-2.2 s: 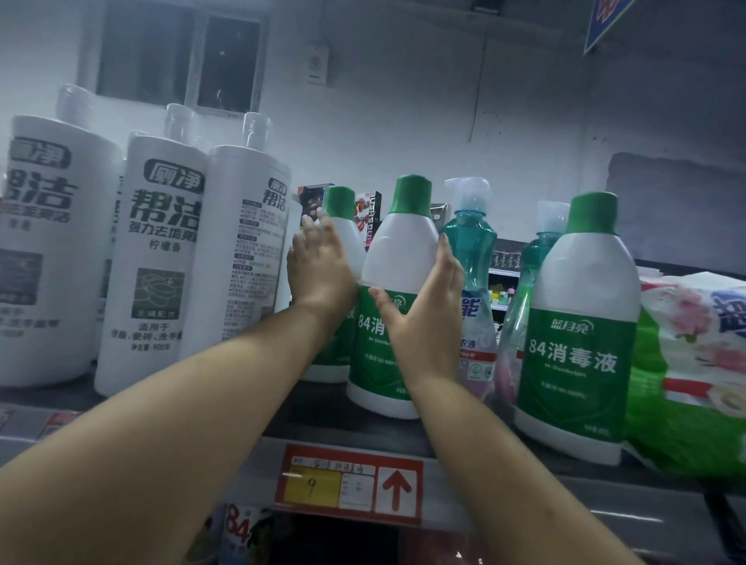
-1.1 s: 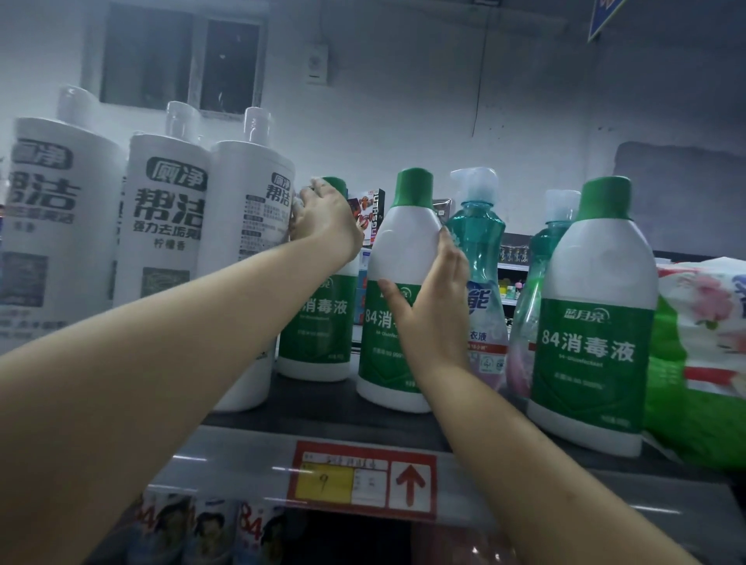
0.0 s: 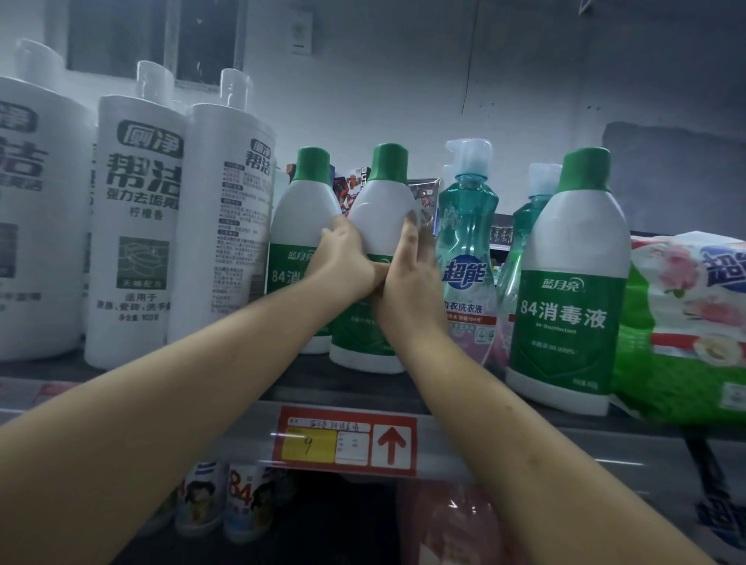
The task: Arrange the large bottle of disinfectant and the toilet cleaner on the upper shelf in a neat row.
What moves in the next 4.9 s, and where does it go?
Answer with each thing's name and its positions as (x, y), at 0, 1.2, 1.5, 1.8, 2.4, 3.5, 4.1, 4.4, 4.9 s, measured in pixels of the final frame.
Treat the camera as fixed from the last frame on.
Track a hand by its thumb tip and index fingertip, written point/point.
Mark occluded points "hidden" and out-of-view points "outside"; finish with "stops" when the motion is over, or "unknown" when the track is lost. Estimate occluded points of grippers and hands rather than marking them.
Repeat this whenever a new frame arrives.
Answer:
large white disinfectant bottle with green cap: (379, 259) (380, 258) (379, 255) (381, 256) (355, 185) stops
large white disinfectant bottle with green cap: (571, 285) (571, 285) (571, 285) (571, 285) (571, 285) (511, 204) (370, 256) (381, 260) (381, 243)
left hand: (392, 262)/(349, 229) (370, 301)/(341, 278) (357, 314)/(339, 284) (357, 304)/(337, 276) (404, 286)/(400, 220) (531, 338)/(456, 210) (391, 339)/(320, 237) (393, 342)/(332, 237) (286, 302)/(276, 207)
right hand: (381, 278)/(411, 207) (389, 300)/(391, 225) (369, 325)/(371, 234) (373, 326)/(364, 240) (446, 278)/(432, 197) (471, 188)/(530, 166) (349, 241)/(379, 216) (355, 247)/(402, 207) (229, 180)/(253, 97)

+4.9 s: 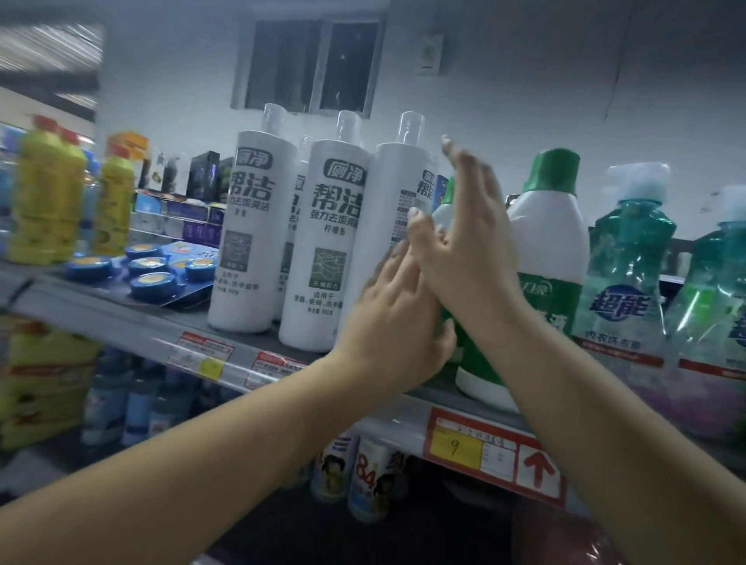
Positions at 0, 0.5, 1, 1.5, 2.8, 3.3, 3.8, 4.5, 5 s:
tall white toilet cleaner bottle: (325, 239) (325, 239) (346, 246) (356, 248) (328, 236) (307, 236) stops
tall white toilet cleaner bottle: (388, 239) (388, 239) (388, 239) (388, 239) (388, 239) (388, 239) (388, 252) (373, 248) (376, 249)
left hand: (443, 315)/(444, 230) (292, 267)/(250, 213) (279, 277)/(240, 224) (273, 273)/(242, 219) (311, 321)/(298, 238) (362, 308)/(335, 231) (382, 332)/(344, 253) (355, 351)/(343, 282) (358, 352)/(345, 278)
right hand: (413, 209)/(441, 139) (322, 259)/(337, 196) (302, 151)/(335, 89) (306, 161)/(358, 93) (280, 149)/(341, 111) (391, 196)/(442, 164) (358, 293)/(395, 276) (341, 284)/(364, 281) (343, 292)/(374, 286)

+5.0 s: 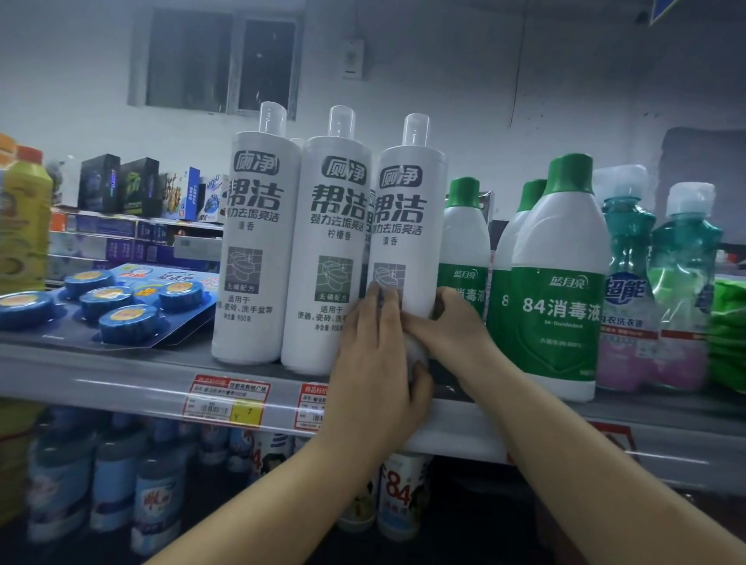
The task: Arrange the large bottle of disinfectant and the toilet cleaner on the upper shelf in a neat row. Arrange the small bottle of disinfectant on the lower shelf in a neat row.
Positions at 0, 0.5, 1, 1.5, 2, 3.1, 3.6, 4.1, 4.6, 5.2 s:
large white disinfectant bottle with green cap: (558, 280) (558, 280) (558, 280) (558, 280) (558, 280) (558, 278) (448, 381) stops
tall white toilet cleaner bottle: (404, 256) (405, 257) (402, 256) (400, 256) (393, 341) stops
small 84 disinfectant bottle: (270, 468) (270, 468) (270, 468) (270, 468) (270, 468) (270, 468) (270, 468) (270, 468) (270, 468) (268, 449)
small 84 disinfectant bottle: (402, 495) (402, 495) (402, 495) (402, 495) (402, 495) (402, 495) (402, 495) (402, 495) (402, 495) (398, 466)
left hand: (413, 366)/(386, 290) (408, 360)/(382, 289) (405, 356)/(381, 294) (410, 356)/(384, 294) (461, 362)/(468, 289) (555, 333)/(512, 303) (579, 536)/(556, 445) outside/(355, 498) (273, 518)/(261, 471) (300, 484)/(294, 456)
right hand: (383, 304)/(405, 294) (370, 319)/(396, 292) (384, 325)/(396, 297) (383, 325)/(395, 294) (494, 287)/(519, 255) (553, 311)/(573, 299) (617, 499)/(618, 435) outside outside/(370, 541) (348, 510)/(362, 488)

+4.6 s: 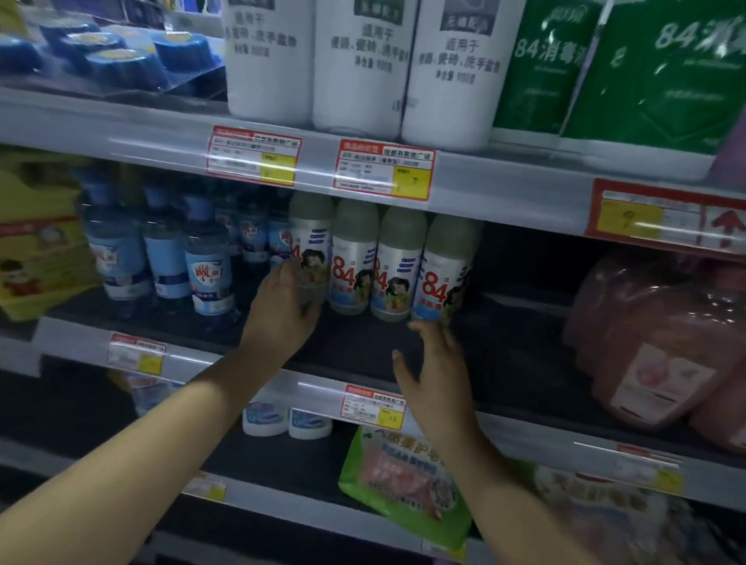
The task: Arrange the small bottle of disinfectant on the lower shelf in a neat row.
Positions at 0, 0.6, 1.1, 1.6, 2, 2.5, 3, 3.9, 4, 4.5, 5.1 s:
left hand: (316, 300)/(302, 263) (339, 278)/(333, 255) (331, 267)/(319, 247) (328, 278)/(305, 247) (327, 280)/(301, 249) (322, 278)/(300, 248) (325, 279)/(328, 284) (340, 290)/(337, 257) (339, 290)/(336, 252) (336, 291)/(335, 267) (383, 316)/(374, 266)
right hand: (394, 347)/(407, 322) (385, 300)/(400, 284) (390, 299)/(404, 284) (369, 290)/(380, 278) (356, 292)/(366, 282) (352, 300)/(367, 281) (364, 309)/(370, 277) (353, 311)/(363, 265) (351, 311)/(362, 264) (376, 299)/(385, 266) (389, 299)/(403, 274)

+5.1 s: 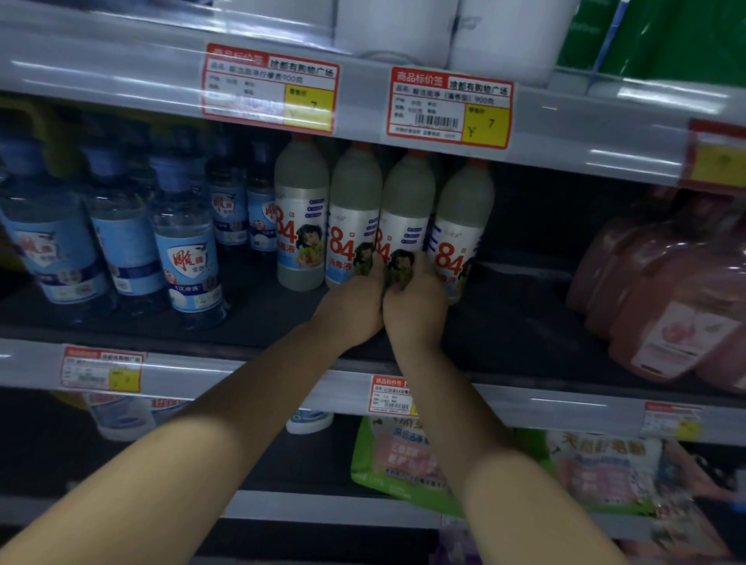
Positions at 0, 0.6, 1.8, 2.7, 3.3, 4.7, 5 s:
small 84 disinfectant bottle: (404, 224) (406, 224) (406, 225) (419, 231) stops
small 84 disinfectant bottle: (459, 231) (459, 231) (459, 231) (457, 236) (458, 234) (453, 253) (453, 253)
left hand: (395, 295)/(379, 240) (399, 300)/(385, 245) (398, 305)/(380, 244) (450, 310)/(449, 256) (441, 316)/(441, 255) (568, 86)/outside outside
right hand: (401, 276)/(412, 246) (400, 278)/(410, 254) (403, 276)/(408, 256) (446, 289)/(454, 253) (431, 273)/(449, 251) (613, 60)/outside outside

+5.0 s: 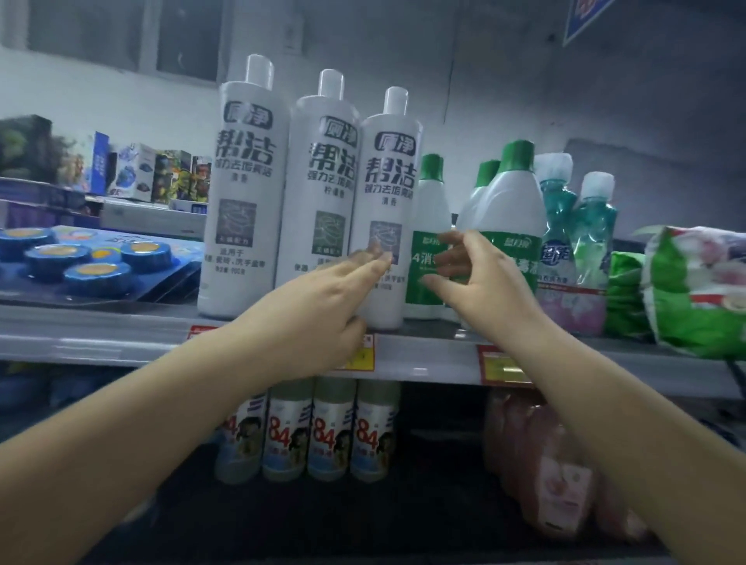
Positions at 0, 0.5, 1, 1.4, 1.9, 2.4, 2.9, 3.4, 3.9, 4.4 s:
large white disinfectant bottle with green cap: (511, 233) (511, 233) (511, 233) (511, 233) (511, 233) (511, 233) (511, 233) (521, 239) (526, 242) (527, 242)
tall white toilet cleaner bottle: (317, 200) (317, 200) (318, 205) (312, 208) (319, 216) (321, 220) (323, 211) stops
left hand: (367, 305)/(400, 234) (361, 282)/(370, 215) (332, 295)/(300, 212) (339, 297)/(299, 216) (327, 318)/(298, 253) (305, 243)/(281, 158) (490, 261)/(488, 206) (498, 279)/(482, 252) (498, 286)/(477, 250) (495, 286)/(472, 248)
right hand: (416, 275)/(433, 234) (349, 261)/(370, 253) (363, 211)/(412, 191) (335, 75)/(334, 50) (318, 97)/(325, 92) (321, 75)/(339, 66) (514, 161)/(544, 135) (502, 263)/(527, 240) (504, 263)/(520, 241) (502, 267)/(518, 246)

